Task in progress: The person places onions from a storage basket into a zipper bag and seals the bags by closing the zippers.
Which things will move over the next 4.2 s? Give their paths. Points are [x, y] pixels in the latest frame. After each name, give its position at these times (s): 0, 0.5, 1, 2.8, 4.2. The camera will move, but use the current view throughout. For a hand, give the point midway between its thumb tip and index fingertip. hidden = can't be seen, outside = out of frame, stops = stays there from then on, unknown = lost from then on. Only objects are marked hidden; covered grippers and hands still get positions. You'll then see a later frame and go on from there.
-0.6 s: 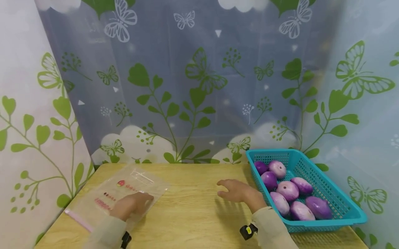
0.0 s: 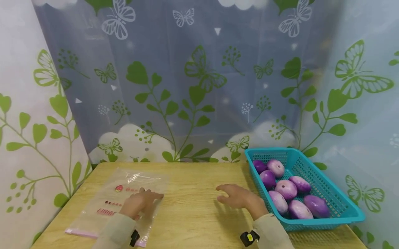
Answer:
clear zipper bag with pink zip: [118, 205] [128, 209] [141, 212] [152, 211] [169, 204]
left hand: [157, 200] [169, 196] [175, 194] [184, 214] [200, 200]

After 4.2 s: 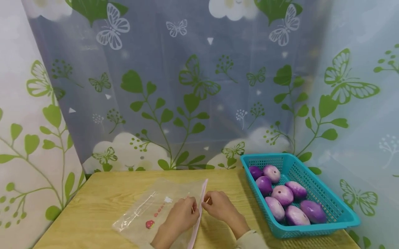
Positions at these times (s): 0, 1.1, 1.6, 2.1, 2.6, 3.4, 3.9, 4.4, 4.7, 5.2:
clear zipper bag with pink zip: [163, 213] [165, 213] [167, 211] [167, 212] [162, 213] [168, 208] [165, 204] [176, 205] [177, 205] [176, 200]
left hand: [196, 208] [194, 198] [195, 198] [197, 198] [195, 193] [197, 198] [186, 191] [180, 184] [180, 190] [181, 195]

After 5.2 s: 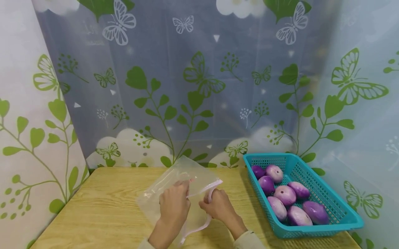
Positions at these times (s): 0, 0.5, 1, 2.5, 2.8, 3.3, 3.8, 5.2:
clear zipper bag with pink zip: [179, 197] [175, 199] [180, 196] [187, 207] [187, 208] [189, 203] [192, 202] [188, 202]
left hand: [184, 193] [175, 187] [176, 184] [186, 186] [188, 189] [193, 185] [196, 186] [198, 185]
right hand: [205, 201] [207, 205] [202, 199] [206, 188] [206, 187] [210, 184] [213, 183] [217, 182]

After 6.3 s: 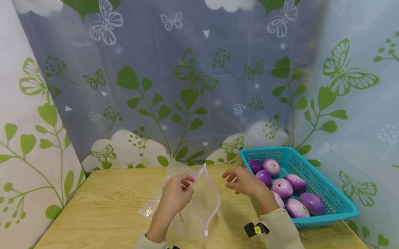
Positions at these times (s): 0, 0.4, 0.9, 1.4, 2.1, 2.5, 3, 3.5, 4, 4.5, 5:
right hand: [223, 180] [235, 167] [253, 165] [257, 167] [259, 169] [258, 169] [258, 171] [256, 174] [255, 176] [257, 174] [257, 177]

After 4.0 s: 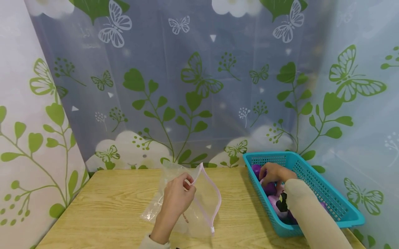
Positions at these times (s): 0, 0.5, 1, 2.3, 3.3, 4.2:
purple and white onion: [268, 186] [268, 186] [268, 186] [255, 173] [224, 183] [211, 187]
right hand: [259, 181] [261, 178] [260, 182] [251, 166] [220, 178] [209, 181]

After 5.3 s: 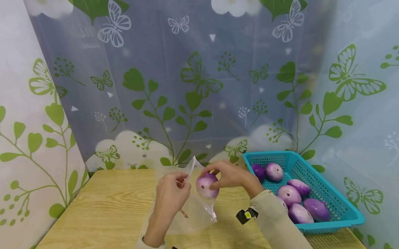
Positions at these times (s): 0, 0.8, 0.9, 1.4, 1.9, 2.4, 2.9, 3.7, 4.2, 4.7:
clear zipper bag with pink zip: [185, 199] [185, 200] [185, 200] [172, 210] [172, 210] [172, 210] [173, 211] [183, 210] stops
purple and white onion: [208, 185] hidden hidden hidden [173, 188] [173, 188] [173, 188] hidden hidden hidden
left hand: [188, 177] [187, 178] [187, 177] [188, 182] [196, 199] [193, 202] [194, 203] [188, 189] [186, 187] [186, 186]
right hand: [205, 180] [208, 179] [209, 178] [209, 180] [211, 179] [211, 178] [213, 178] [219, 174] [227, 172] [246, 168]

